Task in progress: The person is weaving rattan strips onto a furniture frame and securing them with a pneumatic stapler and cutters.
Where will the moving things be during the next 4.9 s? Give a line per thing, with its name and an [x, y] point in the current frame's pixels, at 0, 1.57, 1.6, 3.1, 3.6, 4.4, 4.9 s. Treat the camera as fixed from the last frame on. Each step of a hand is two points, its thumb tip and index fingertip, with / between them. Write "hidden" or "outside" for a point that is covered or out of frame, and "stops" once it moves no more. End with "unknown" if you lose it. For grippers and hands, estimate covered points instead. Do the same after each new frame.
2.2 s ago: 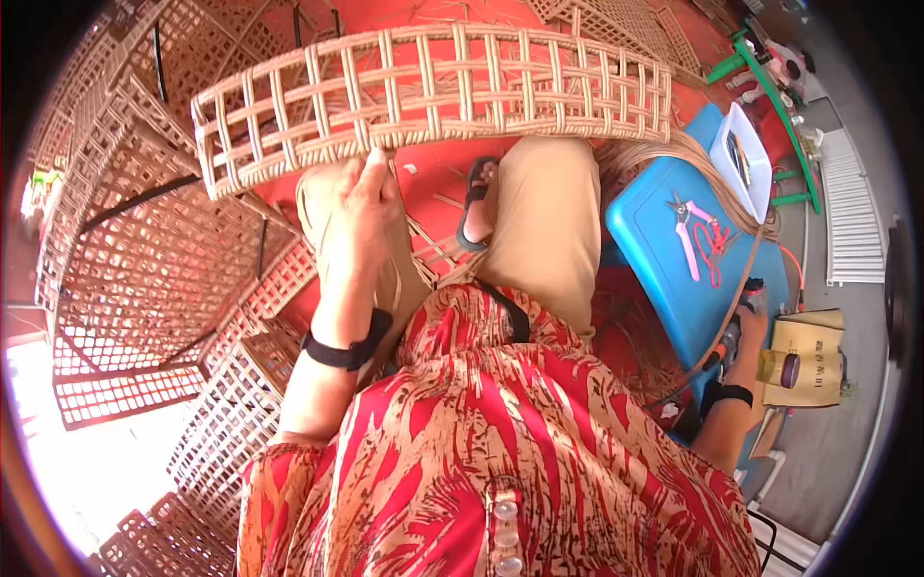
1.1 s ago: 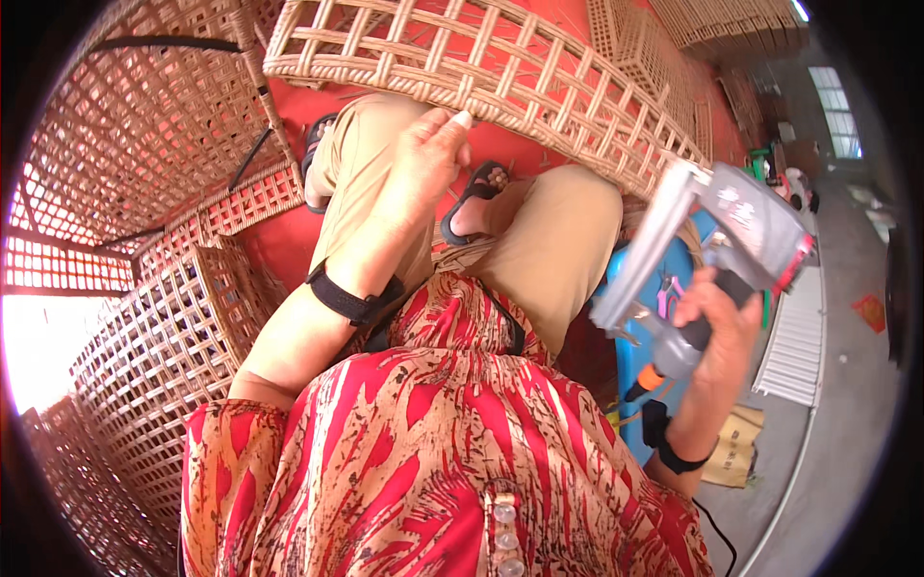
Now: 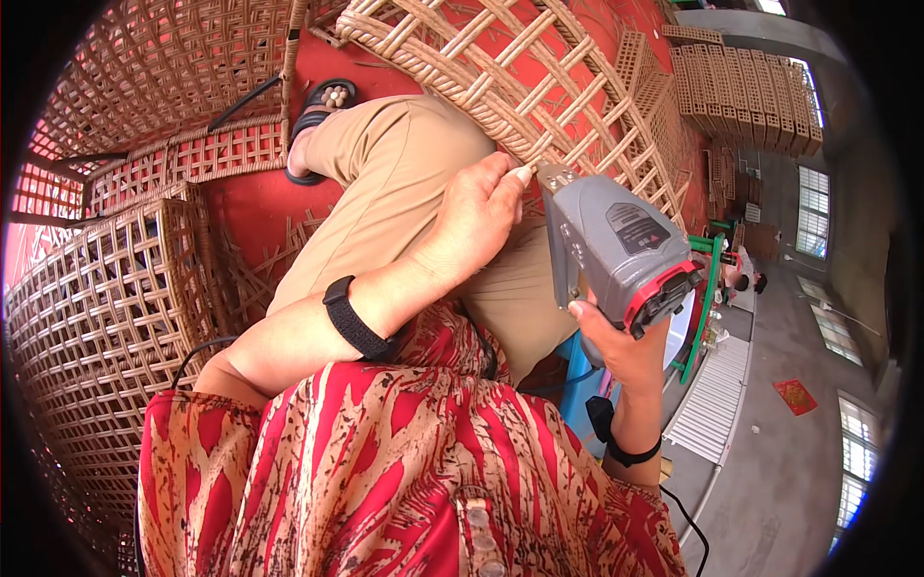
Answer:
grey pneumatic stapler: [614, 257] [638, 417] [633, 414] [635, 404] stops
pink-handled cutters: [614, 331] [614, 331] [614, 331] [676, 315] [587, 257] [523, 164] [532, 164]
short rattan strip end: hidden [410, 210] [408, 210] [462, 175] [462, 175] [495, 165] [501, 162]
left hand: [524, 175]/[522, 195] [457, 85]/[451, 102] [452, 84]/[445, 101] [602, 261]/[588, 212] [535, 238]/[524, 188] [495, 185]/[506, 201] [498, 184]/[508, 201]
right hand: [572, 310]/[597, 285] [643, 416]/[656, 416] [635, 413]/[650, 418] [645, 346]/[646, 311] [577, 287]/[515, 216] [497, 180]/[549, 139] [508, 181]/[555, 135]

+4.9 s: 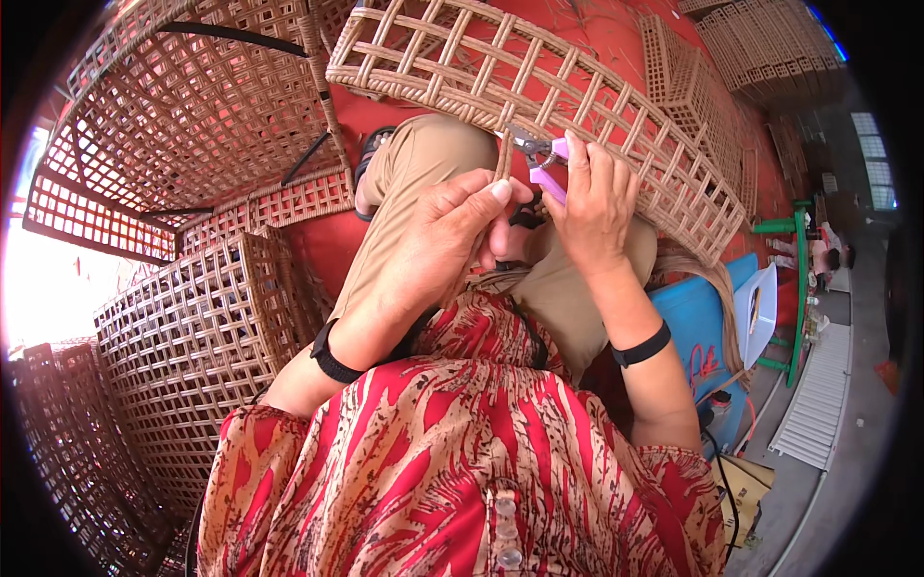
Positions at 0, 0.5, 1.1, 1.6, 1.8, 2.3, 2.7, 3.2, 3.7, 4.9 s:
woven rattan furniture frame: [553, 89] [553, 89] [544, 106] [540, 107] [543, 110] [545, 109] [550, 111] [546, 110] [550, 112] [560, 122]
pink-handled cutters: [544, 162] [657, 209] [702, 376] [694, 370] [695, 384] stops
left hand: [506, 184]/[527, 201] [361, 124]/[337, 89] [496, 144]/[523, 111] [500, 139]/[514, 111] [497, 144]/[511, 118] [480, 136]/[491, 109] [485, 143]/[515, 117] [474, 136]/[496, 115] [484, 141]/[507, 124] [547, 173]/[574, 162]
right hand: [551, 189]/[575, 131] [622, 227]/[672, 189] [688, 372]/[715, 381] [684, 355]/[720, 353] [637, 284]/[664, 264] [556, 165]/[567, 144] [524, 144]/[529, 142] [516, 146]/[524, 146] [523, 148]/[531, 154] [583, 189]/[587, 188]

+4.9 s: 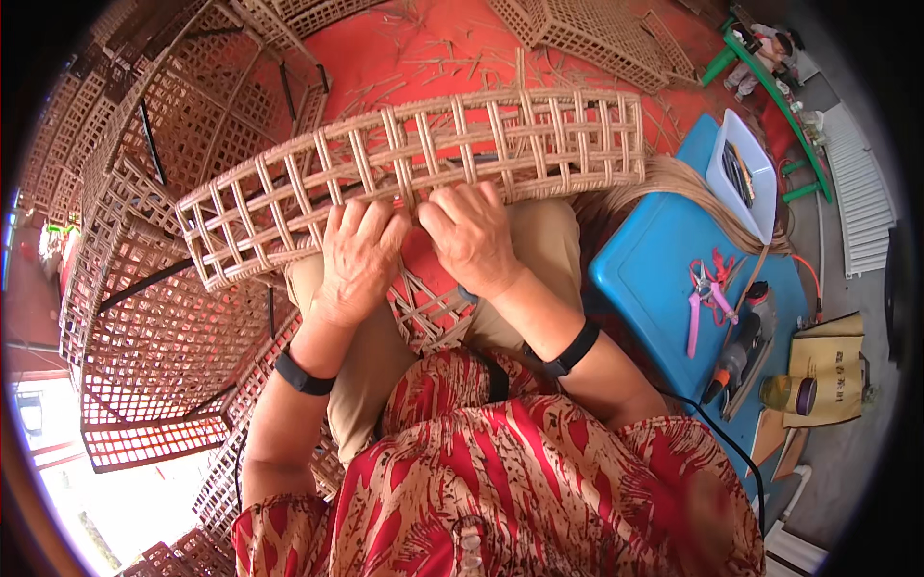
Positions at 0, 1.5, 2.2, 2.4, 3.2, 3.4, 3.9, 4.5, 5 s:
woven rattan furniture frame: [422, 151] [347, 51] [327, 152] [323, 179] [284, 224] [282, 234] [290, 240] stops
left hand: [395, 232]/[406, 207] [326, 48]/[329, 65] [254, 120]/[270, 127] [252, 156]/[255, 147] [209, 183]/[224, 191] [191, 195]/[219, 196] [192, 214]/[212, 211] [194, 213]/[216, 204] [198, 219]/[211, 208]
right hand: [434, 219]/[433, 218] [526, 62]/[547, 49] [408, 420]/[411, 366] [451, 426]/[409, 368] [297, 192]/[277, 192] [302, 192]/[281, 190] [294, 199]/[275, 196] [290, 195]/[271, 195] [292, 177]/[272, 180]

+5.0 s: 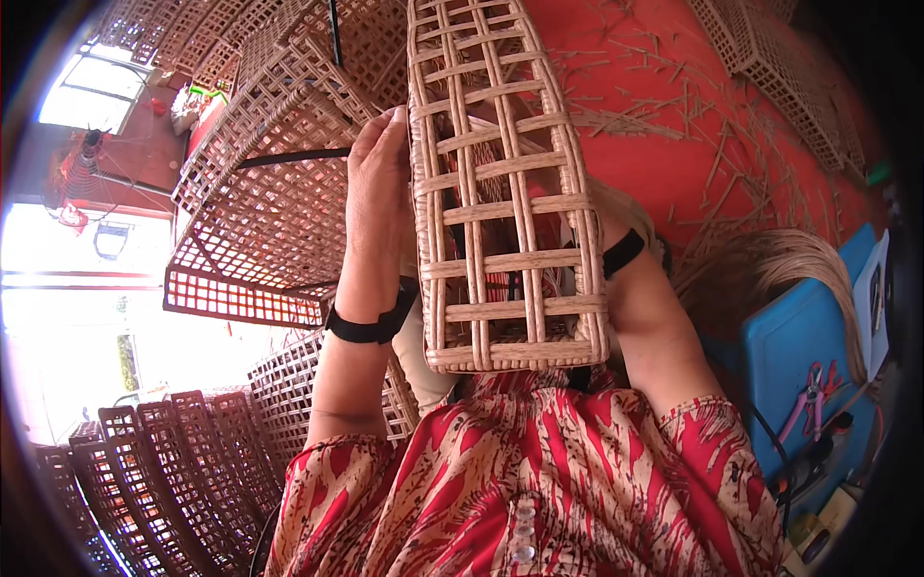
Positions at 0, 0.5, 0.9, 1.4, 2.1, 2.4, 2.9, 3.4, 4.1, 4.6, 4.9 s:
flat rattan strip: hidden hidden hidden [532, 200] [520, 176] hidden hidden hidden hidden [634, 141] [643, 155]
left hand: [398, 114]/[413, 109] [409, 131]/[420, 115] [409, 128]/[419, 116] [412, 124]/[416, 117] [416, 125]/[420, 119] [411, 127]/[416, 121] [407, 125]/[429, 123] [397, 110]/[423, 113] [419, 103]/[441, 103] stops
right hand: [523, 112]/[493, 106] [528, 98]/[500, 94] [532, 104]/[502, 100] [522, 118]/[493, 113] [527, 115]/[497, 111] [522, 102]/[492, 99] [523, 89]/[494, 85] [541, 67]/[512, 66] [539, 93]/[508, 90] [528, 88]/[500, 86] [537, 92]/[509, 89]

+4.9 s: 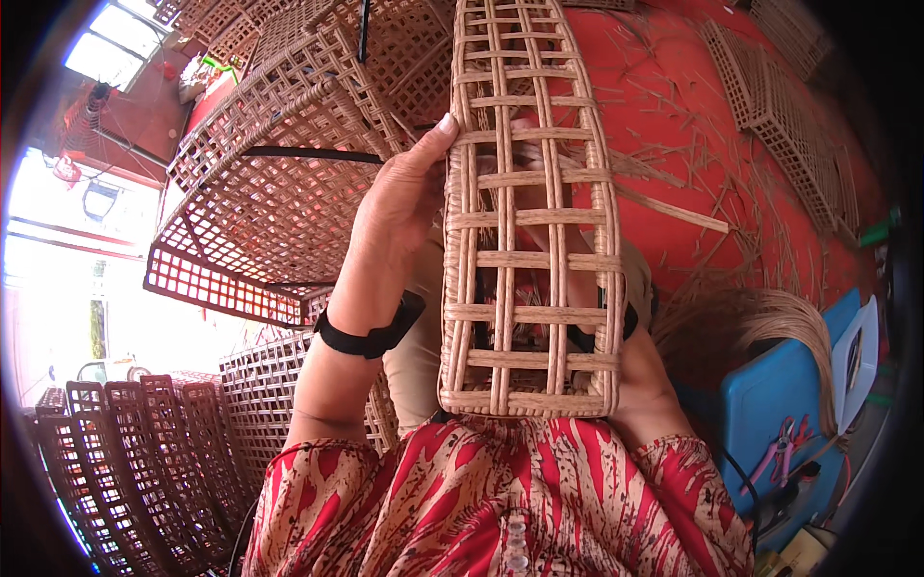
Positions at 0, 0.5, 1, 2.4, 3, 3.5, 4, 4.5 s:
woven rattan furniture frame: [530, 199] [531, 202] [546, 210] [494, 208] [498, 224] [496, 206] [504, 195] [497, 198]
flat rattan strip: [650, 203] [652, 258] [651, 293] [654, 224] [660, 210] [659, 166] [590, 131] [610, 155]
left hand: [446, 124]/[472, 127] [442, 124]/[461, 139] [457, 121]/[475, 132] [439, 135]/[418, 131] [436, 142]/[424, 134] [462, 109]/[463, 103] [476, 107]/[470, 103] [437, 103]/[465, 114]
right hand: [560, 129]/[532, 120] [573, 141]/[547, 130] [570, 144]/[546, 131] [547, 163]/[519, 162] [573, 168]/[538, 155] [563, 147]/[545, 148] [608, 127]/[589, 119] [618, 141]/[602, 137]

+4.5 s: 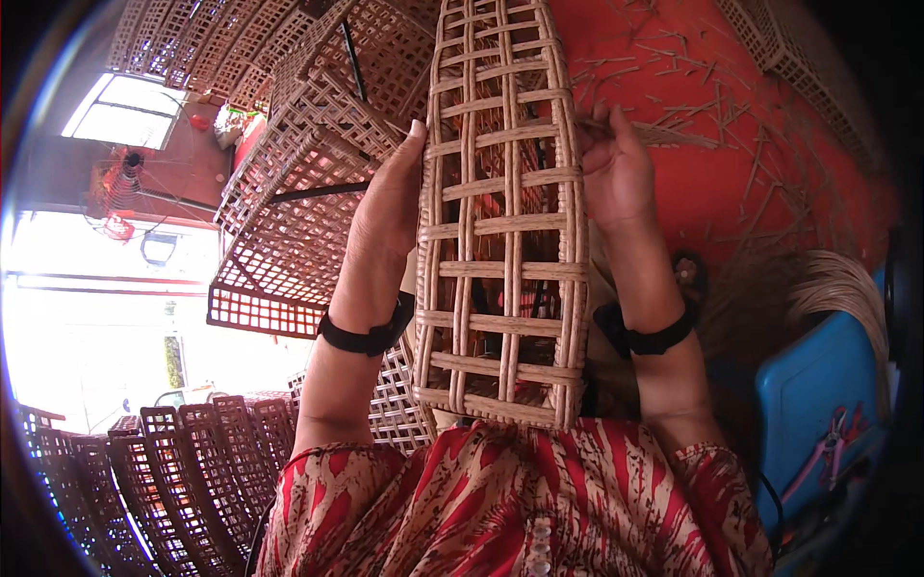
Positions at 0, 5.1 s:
woven rattan furniture frame: [502, 199] [449, 260]
left hand: [418, 123]/[455, 123] [338, 221]/[355, 232]
right hand: [619, 112]/[600, 112] [451, 216]/[443, 186]

